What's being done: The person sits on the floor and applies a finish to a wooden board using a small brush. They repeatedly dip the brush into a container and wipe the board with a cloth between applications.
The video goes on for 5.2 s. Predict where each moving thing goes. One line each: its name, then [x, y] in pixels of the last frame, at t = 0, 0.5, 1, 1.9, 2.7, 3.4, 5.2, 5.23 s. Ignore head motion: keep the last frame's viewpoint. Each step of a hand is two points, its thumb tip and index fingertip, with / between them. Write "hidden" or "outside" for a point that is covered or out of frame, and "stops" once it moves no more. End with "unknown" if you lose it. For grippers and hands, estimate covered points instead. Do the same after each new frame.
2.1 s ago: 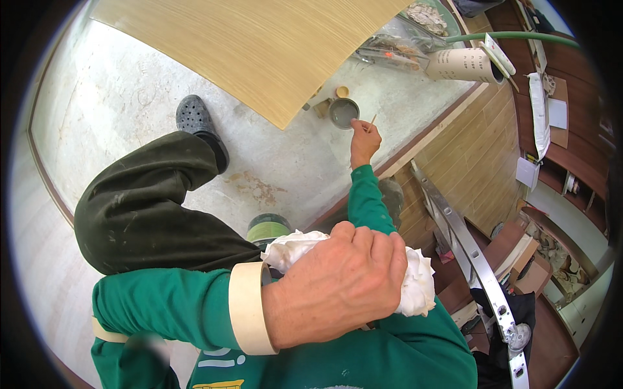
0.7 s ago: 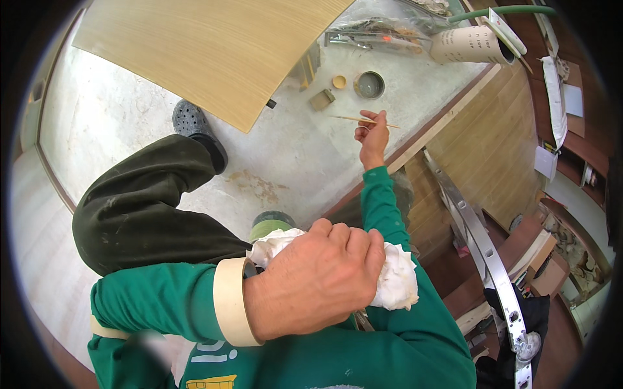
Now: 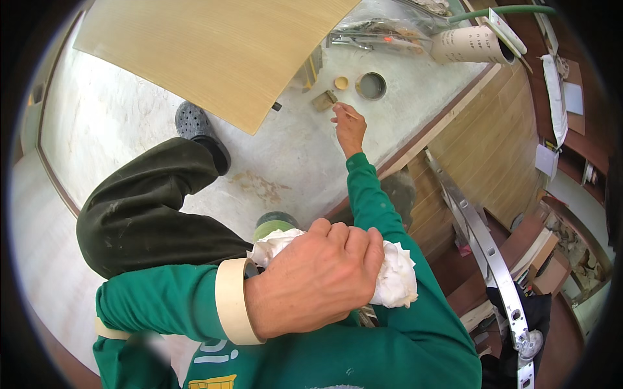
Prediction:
thin wooden paintbrush: [347, 113] [343, 111] [340, 114] [347, 123] [354, 120] [357, 118] [351, 145] [351, 146]
crumpled white cloth: [336, 265] [342, 260] [343, 258] [356, 242] [356, 242] [354, 241] [323, 296] [321, 295]
left hand: [344, 276]/[364, 232] [348, 275]/[369, 231] [351, 271]/[367, 230] [344, 272]/[372, 219] [350, 264]/[372, 220] [348, 267]/[371, 219] [377, 329]/[365, 313] [374, 332]/[359, 319]
right hand: [340, 107]/[336, 106] [335, 107]/[333, 105] [334, 109]/[332, 105] [344, 117]/[339, 115] [351, 113]/[344, 110] [355, 112]/[348, 111] [324, 142]/[311, 129] [324, 143]/[311, 131]

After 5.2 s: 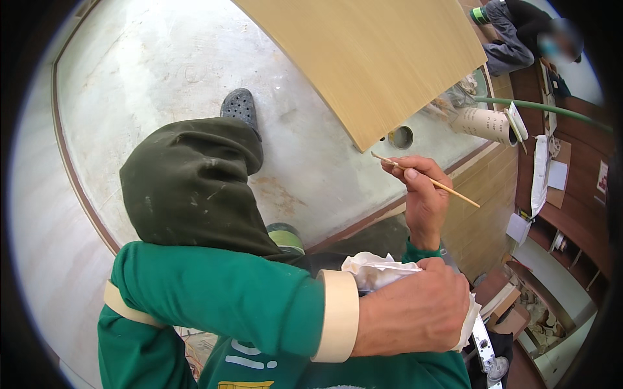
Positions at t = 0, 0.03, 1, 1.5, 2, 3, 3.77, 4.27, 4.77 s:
thin wooden paintbrush: [426, 179] [426, 180] [424, 169] [422, 165] [422, 165] [422, 164] [422, 162] [424, 178] [418, 188]
crumpled white cloth: [399, 280] [397, 280] [396, 279] [395, 278] [396, 278] [394, 277] [393, 277] [390, 278] [382, 278]
left hand: [438, 301]/[436, 287] [436, 304]/[432, 292] [434, 300]/[447, 274] [435, 298]/[448, 271] [435, 298]/[448, 271] [435, 298]/[445, 271] [435, 297]/[446, 269] [431, 299]/[443, 273] [416, 297]/[430, 276]
right hand: [408, 172]/[400, 160] [408, 173]/[399, 161] [395, 161]/[390, 152] [394, 159]/[389, 153] [394, 158]/[389, 151] [393, 157]/[387, 150] [391, 156]/[385, 148] [396, 170]/[389, 163] [385, 178]/[381, 166]

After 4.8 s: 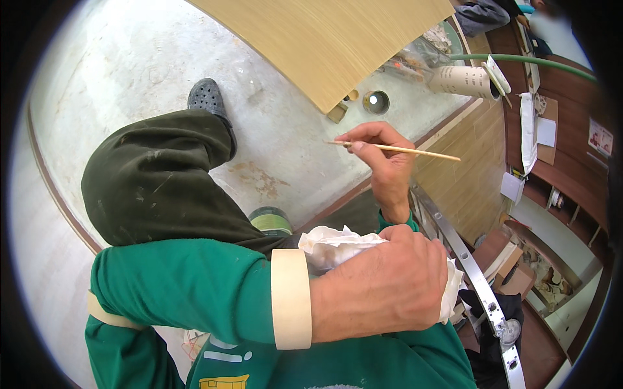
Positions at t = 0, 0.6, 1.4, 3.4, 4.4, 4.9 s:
thin wooden paintbrush: [394, 149] [392, 126] [396, 126] [373, 167] [377, 159] [390, 162]
crumpled white cloth: [365, 253] [366, 251] [368, 252] [371, 275] [368, 266] [345, 261]
left hand: [406, 270]/[420, 245] [414, 277]/[424, 249] [417, 275]/[422, 250] [398, 333]/[399, 314] [407, 322]/[407, 302] [372, 314]/[378, 302]
right hand: [356, 143]/[350, 131] [353, 116]/[350, 110] [358, 116]/[354, 110] [351, 146]/[342, 125] [350, 137]/[341, 119] [364, 159]/[358, 118]

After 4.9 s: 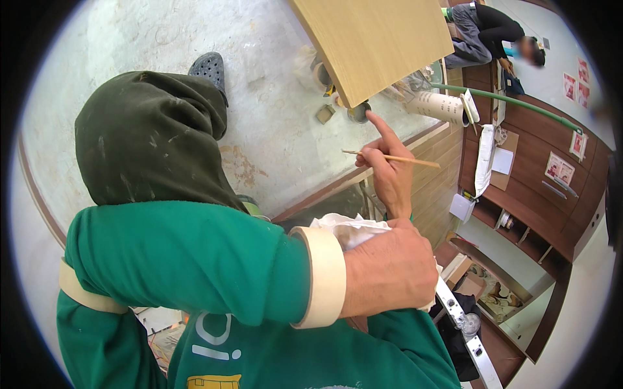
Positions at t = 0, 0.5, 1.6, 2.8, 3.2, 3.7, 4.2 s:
thin wooden paintbrush: [391, 158] [375, 133] [374, 246] [358, 131] [362, 122] [363, 128] [369, 175]
crumpled white cloth: [358, 233] [355, 223] [352, 217] [251, 116] [249, 112] [251, 113] [261, 126]
left hand: [383, 281]/[390, 268] [382, 264]/[386, 251] [400, 197]/[377, 206] [309, 89]/[287, 74] [305, 86]/[282, 69] [308, 83]/[287, 68] [307, 102]/[298, 92]
right hand: [371, 152]/[370, 118] [359, 140]/[348, 90] [366, 232]/[391, 194] [348, 137]/[352, 90] [353, 130]/[345, 87] [357, 133]/[348, 90] [356, 178]/[351, 148]

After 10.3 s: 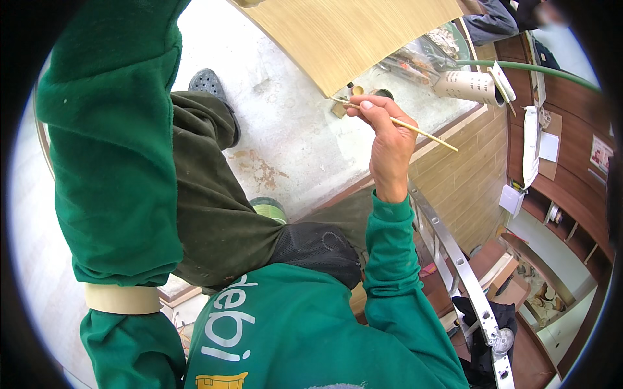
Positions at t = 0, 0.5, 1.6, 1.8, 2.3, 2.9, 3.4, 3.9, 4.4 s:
thin wooden paintbrush: [395, 121] [441, 136] hidden hidden hidden hidden [394, 153] [346, 119] [308, 17]
crumpled white cloth: hidden outside [191, 8] outside outside outside hidden [347, 224] [401, 218]
light wooden board: [344, 26] [344, 26] outside outside outside outside outside stops
right hand: [367, 104]/[354, 97] [427, 105]/[413, 95] [409, 32]/[415, 39] [409, 31]/[415, 37] [389, 49]/[392, 52] [376, 56]/[379, 58] [396, 136]/[382, 127] [311, 110]/[310, 98] [272, 28]/[263, 28]

